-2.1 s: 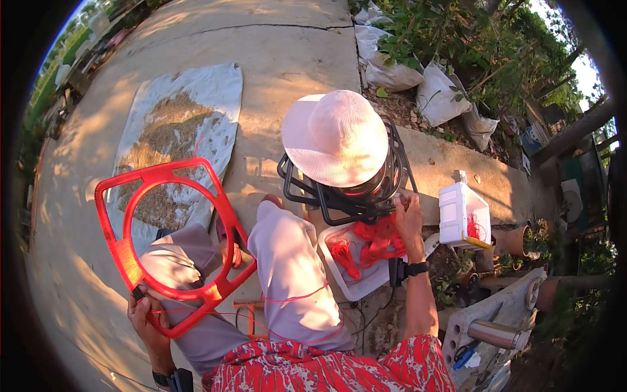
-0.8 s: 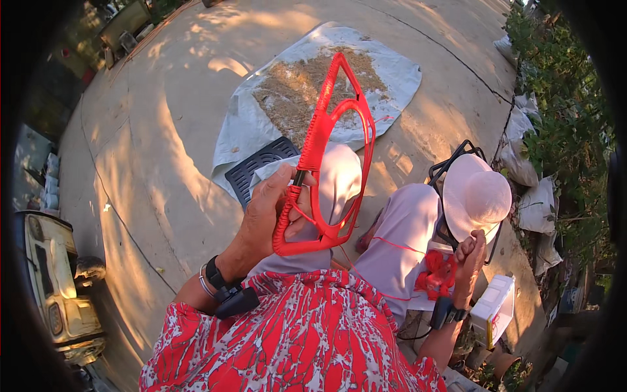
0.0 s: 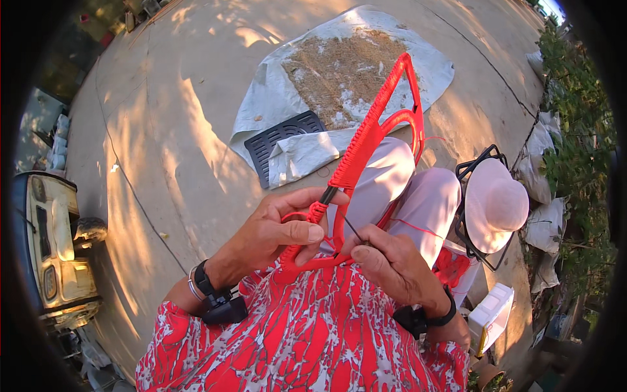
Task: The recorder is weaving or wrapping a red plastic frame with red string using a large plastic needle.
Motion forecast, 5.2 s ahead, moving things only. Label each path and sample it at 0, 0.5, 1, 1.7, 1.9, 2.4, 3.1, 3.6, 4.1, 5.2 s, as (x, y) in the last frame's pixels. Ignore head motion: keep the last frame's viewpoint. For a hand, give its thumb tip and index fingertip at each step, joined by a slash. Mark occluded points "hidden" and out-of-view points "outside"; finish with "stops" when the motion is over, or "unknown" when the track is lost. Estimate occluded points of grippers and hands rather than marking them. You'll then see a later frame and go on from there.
red string-wrapped frame: (362, 162) (368, 167) (381, 171) (423, 190) (427, 194) (442, 206) (450, 225) (440, 221) (436, 227) (430, 225)
needle tool with handle: (357, 235) (354, 239) (367, 238) (397, 256) (403, 256) (489, 254) (464, 286) (509, 268) (453, 281) (471, 300)
red string strand: (296, 216) (307, 229) (322, 230) (361, 243) (368, 243) (441, 241) (434, 249) (452, 241) (426, 255) (439, 275)
left hand: (322, 232)/(340, 201) (333, 248)/(351, 209) (344, 255)/(363, 212) (388, 275)/(404, 230) (394, 278)/(409, 230) (405, 284)/(423, 244) (419, 287)/(436, 253) (413, 284)/(429, 247) (411, 290)/(429, 258) (401, 293)/(419, 262)
right hand: (357, 254)/(353, 249) (357, 255)/(355, 257) (366, 252)/(360, 261) (396, 267)/(392, 276) (394, 268)/(392, 271) (493, 268)/(474, 281) (443, 282)/(459, 266) (498, 262)/(494, 264) (432, 272)/(448, 255) (484, 296)/(486, 296)

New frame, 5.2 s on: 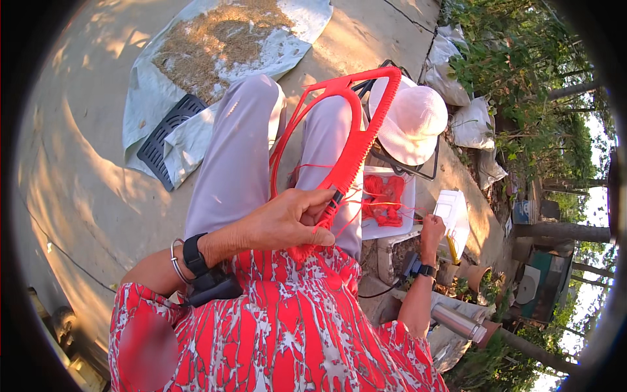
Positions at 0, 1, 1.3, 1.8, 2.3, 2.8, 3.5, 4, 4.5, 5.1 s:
red string-wrapped frame: (331, 157) (332, 158) (331, 160) (326, 158) (324, 155) (325, 159) (322, 159) (298, 141) (267, 110) (274, 44)
needle tool with handle: (420, 218) (421, 218) (402, 204) (420, 207) (373, 198) (358, 211) (490, 203) (610, 185) (565, 177) (484, 169)
red string strand: (377, 206) (375, 208) (351, 208) (360, 206) (337, 200) (330, 204) (406, 211) (457, 140) (421, 127) (314, 131)
left hand: (330, 242)/(337, 201) (329, 242)/(320, 223) (325, 243)/(337, 205) (321, 241)/(331, 202) (320, 239)/(321, 194) (325, 243)/(327, 196) (321, 244)/(326, 192) (294, 186)/(308, 156) (268, 129)/(280, 111) (275, 137)/(290, 65)
right hand: (431, 210)/(434, 209) (423, 221)/(423, 222) (389, 209)/(389, 201) (408, 205)/(408, 206) (352, 202)/(354, 202) (334, 207)/(335, 212) (493, 211)/(477, 224) unknown

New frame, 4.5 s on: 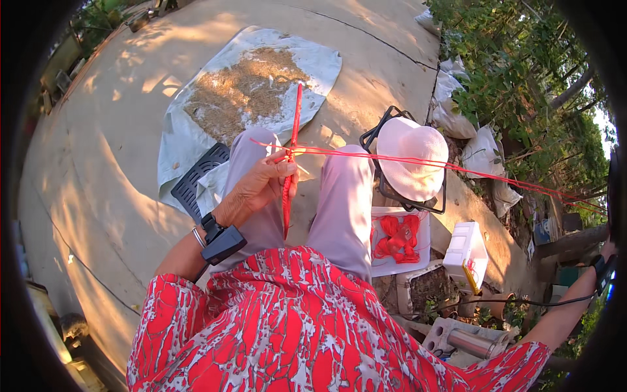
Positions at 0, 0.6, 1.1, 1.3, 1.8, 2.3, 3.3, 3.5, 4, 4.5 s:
red string-wrapped frame: (293, 152) (297, 97) (333, 121) (353, 145) (375, 153) (368, 162) (356, 182) (352, 177) (340, 182) (343, 178)
needle tool with handle: (557, 164) (482, 182) (367, 167) (384, 191) (398, 202) (395, 209) (400, 220) (395, 220) (386, 221) (400, 208)
red string strand: (431, 164) (332, 169) (331, 169) (350, 196) (367, 204) (360, 210) (365, 234) (361, 234) (340, 223) (357, 210)
left hand: (294, 166)/(303, 153) (300, 160)/(309, 113) (338, 192)/(346, 148) (354, 215)/(361, 174) (364, 215)/(371, 198) (357, 225)/(371, 206) (360, 244)/(376, 230) (355, 245)/(372, 229) (322, 219)/(334, 226) (348, 206)/(344, 218)
right hand: (603, 219)/(603, 217) (471, 182)/(461, 179) (343, 175)/(340, 173) (359, 199)/(359, 198) (375, 210)/(376, 209) (370, 217)/(372, 211) (375, 229)/(378, 223) (371, 232)/(373, 224) (363, 232)/(354, 223) (370, 223)/(367, 221)

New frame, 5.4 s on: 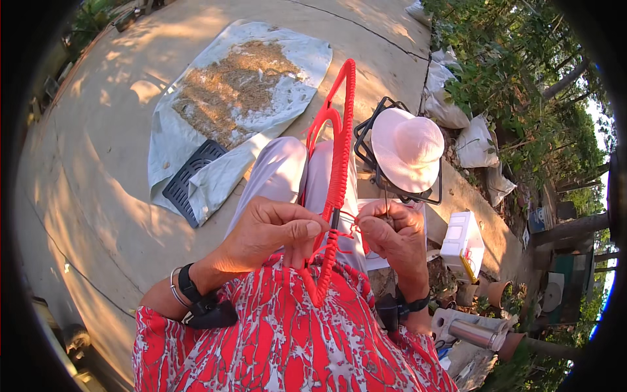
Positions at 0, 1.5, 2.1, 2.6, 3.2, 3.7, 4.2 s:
red string-wrapped frame: (331, 178) (333, 178) (333, 163) (334, 169) (333, 175) (337, 177) (341, 176)
needle tool with handle: (387, 212) (391, 216) (351, 183) (396, 155) (387, 200) (524, 216) (410, 219)
red string strand: (348, 223) (349, 221) (333, 197) (329, 184) (338, 183) (429, 216) (357, 216)
left hand: (316, 226)/(324, 230) (323, 214)/(328, 204) (333, 214)/(339, 212) (332, 201)/(338, 209) (325, 201)/(334, 203) (329, 209)/(335, 207) (336, 220)/(335, 211)
right hand: (364, 222)/(360, 218) (356, 217)/(357, 207) (336, 188)/(329, 176) (363, 165)/(352, 154) (351, 211)/(351, 197) (529, 210)/(526, 208) (388, 227)/(376, 207)

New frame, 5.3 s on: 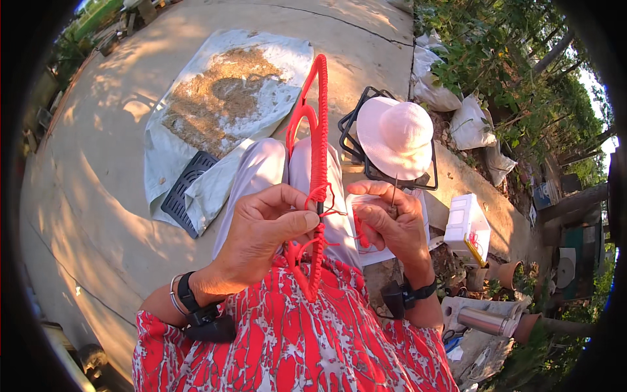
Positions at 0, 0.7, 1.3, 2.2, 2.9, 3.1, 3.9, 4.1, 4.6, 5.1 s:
red string-wrapped frame: (312, 171) (305, 175) (317, 175) (313, 177) (301, 177) (296, 178) (315, 186) (315, 192) (309, 195) (305, 204)
needle tool with handle: (393, 202) (502, 191) (415, 201) (411, 233) (398, 247) (389, 230) (352, 123) (355, 127) (351, 137) (349, 148)
red string strand: (331, 210) (402, 208) (356, 235) (355, 237) (338, 248) (334, 240) (353, 237) (354, 243) hidden hidden
left hand: (313, 218)/(310, 209) (289, 219)/(298, 217) (327, 234)/(339, 239) (314, 218)/(347, 219) (298, 225)/(320, 235) (291, 224)/(317, 234) (320, 216)/(350, 230) (326, 226)/(348, 244) (324, 241)/(341, 256) (321, 260)/(333, 270)
right hand: (366, 209)/(359, 197) (516, 187)/(510, 186) (405, 199)/(394, 186) (378, 253)/(378, 262) (361, 263)/(364, 268) (361, 247)/(359, 253) (324, 134)/(327, 133) (331, 137)/(329, 133) (326, 144)/(324, 138) (325, 155)/(322, 146)

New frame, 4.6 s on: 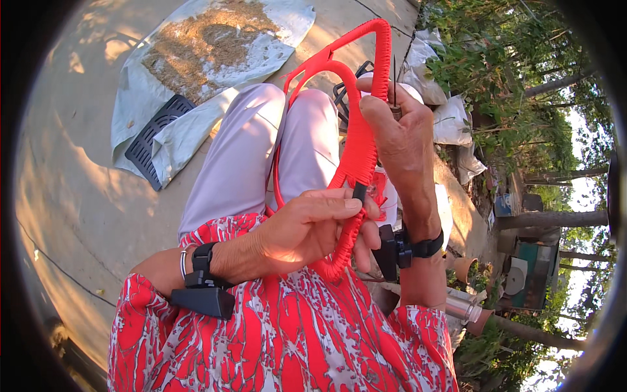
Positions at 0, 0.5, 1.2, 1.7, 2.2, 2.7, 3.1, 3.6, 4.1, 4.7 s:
red string-wrapped frame: (341, 147) (337, 156) (343, 162) (353, 153) (348, 94) (280, 71) (240, 120) (230, 144) stops
needle tool with handle: (395, 98) (393, 108) (411, 117) (429, 105) (453, 81) (370, 187) (403, 174) (326, 178) (330, 193) (330, 193)
red string strand: hidden hidden hidden hidden (426, 207) (334, 159) (335, 161) (346, 178) stops
left hand: (355, 199)/(368, 218) (349, 220)/(357, 233) (359, 214)/(374, 234) (340, 159)/(342, 167) (422, 132)/(413, 151) (349, 84)/(350, 105) (290, 108)/(287, 130) (293, 131)/(289, 145) (298, 138)/(295, 152) (297, 137)/(290, 153)
right hand: (371, 97)/(361, 92) (370, 108)/(359, 100) (384, 111)/(374, 104) (402, 99)/(389, 92) (435, 76)/(410, 59) (359, 182)/(351, 172) (388, 161)/(382, 157) (315, 175)/(303, 193) (315, 190)/(305, 206) (315, 192)/(303, 209)

